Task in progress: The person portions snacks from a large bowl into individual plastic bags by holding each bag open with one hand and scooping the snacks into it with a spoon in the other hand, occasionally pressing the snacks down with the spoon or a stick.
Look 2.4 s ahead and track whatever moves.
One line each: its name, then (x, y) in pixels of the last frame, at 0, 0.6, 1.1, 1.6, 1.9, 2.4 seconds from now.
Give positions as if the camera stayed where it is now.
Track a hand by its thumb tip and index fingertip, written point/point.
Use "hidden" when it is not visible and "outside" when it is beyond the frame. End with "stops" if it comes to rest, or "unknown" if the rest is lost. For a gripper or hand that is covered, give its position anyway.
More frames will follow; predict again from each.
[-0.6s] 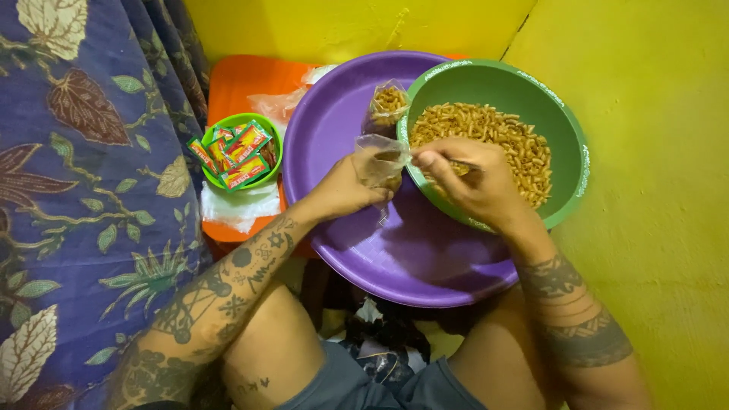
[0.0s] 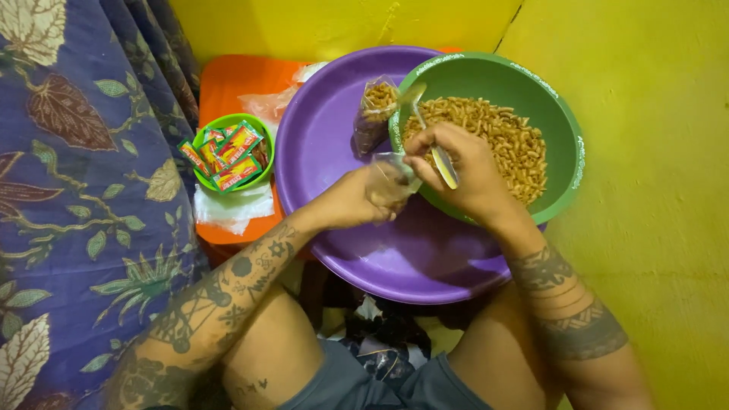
clear plastic bag: (393, 182) (395, 191) (389, 181) (367, 168) (377, 179) (385, 200)
metal spoon: (431, 137) (444, 163) (481, 110) (489, 131) (493, 129) (464, 131)
left hand: (397, 225)/(406, 182) (401, 239)/(414, 198) (392, 221)/(401, 184) (376, 207)/(380, 178) (381, 219)/(385, 193) (385, 235)/(391, 214)
right hand: (409, 160)/(410, 151) (414, 170)/(411, 165) (490, 101)/(471, 98) (502, 117)/(482, 129) (509, 109)/(488, 124) (478, 108)/(453, 127)

